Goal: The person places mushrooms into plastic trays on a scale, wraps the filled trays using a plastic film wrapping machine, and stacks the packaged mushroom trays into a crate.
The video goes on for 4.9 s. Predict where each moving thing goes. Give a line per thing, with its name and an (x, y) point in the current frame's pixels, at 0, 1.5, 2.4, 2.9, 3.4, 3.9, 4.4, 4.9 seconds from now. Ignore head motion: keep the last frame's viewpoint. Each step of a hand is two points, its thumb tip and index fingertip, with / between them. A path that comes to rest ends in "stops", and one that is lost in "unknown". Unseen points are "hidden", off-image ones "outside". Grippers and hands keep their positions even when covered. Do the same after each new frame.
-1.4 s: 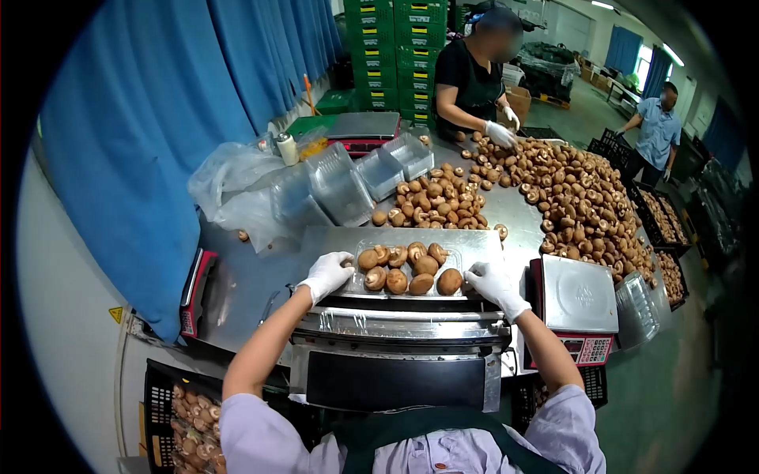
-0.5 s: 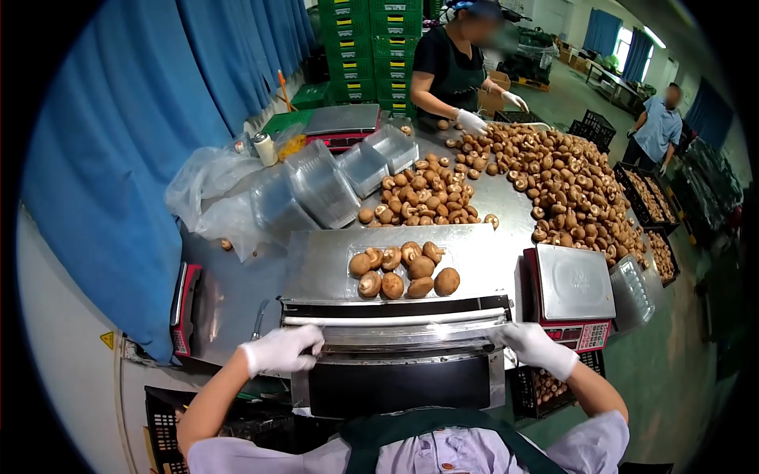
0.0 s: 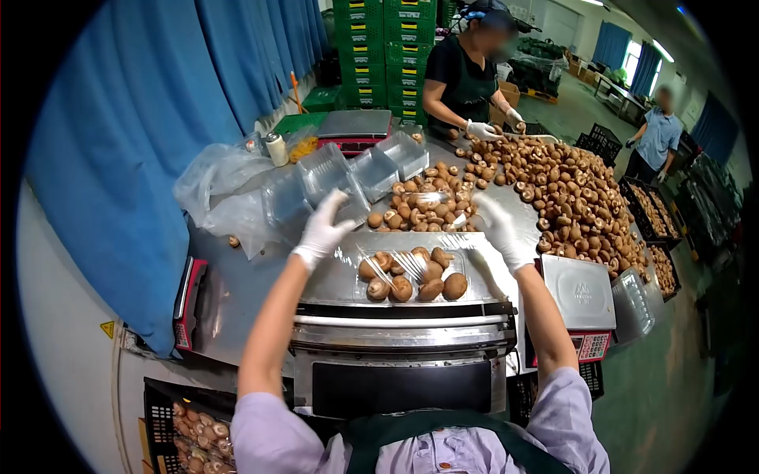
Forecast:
clear tray filled with mushrooms: (410, 275) (411, 398) (434, 436) (400, 446) (275, 459) outside stops
sheet of clear wrapping film: (409, 237) (408, 385) (431, 419) (409, 424) (288, 434) outside stops
left hand: (351, 224)/(345, 196) (334, 383)/(333, 391) (405, 461)/(419, 449) (341, 406)/(346, 395) (251, 465)/(247, 460) outside outside outside
right hand: (473, 220)/(473, 199) (482, 374)/(486, 378) (544, 349)/(517, 373) (398, 442)/(389, 453) (355, 428)/(358, 436) (341, 428)/(344, 436) (351, 424)/(349, 427) (347, 426)/(349, 429)

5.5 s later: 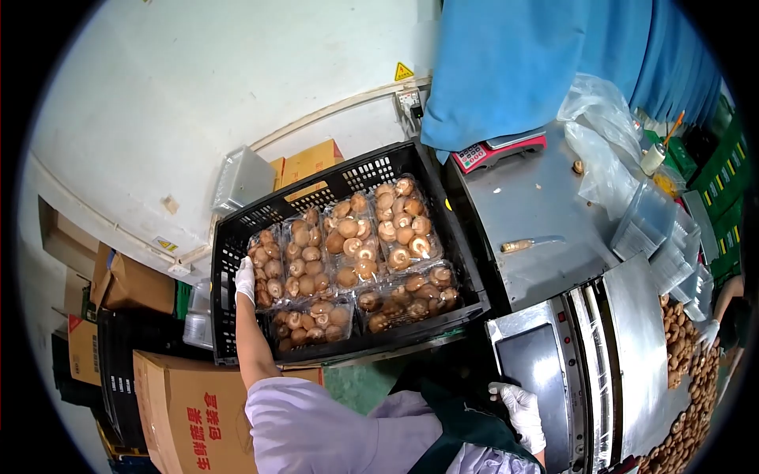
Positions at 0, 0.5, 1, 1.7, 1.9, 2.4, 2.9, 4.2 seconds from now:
left hand: (248, 256)/(247, 258) (402, 214)/(408, 195) outside/(598, 466) outside outside/(616, 473) (616, 471)/(616, 463) (627, 427)/(617, 421) (649, 407)/(652, 409)
right hand: (502, 388)/(492, 388) (533, 423)/(530, 413) unknown

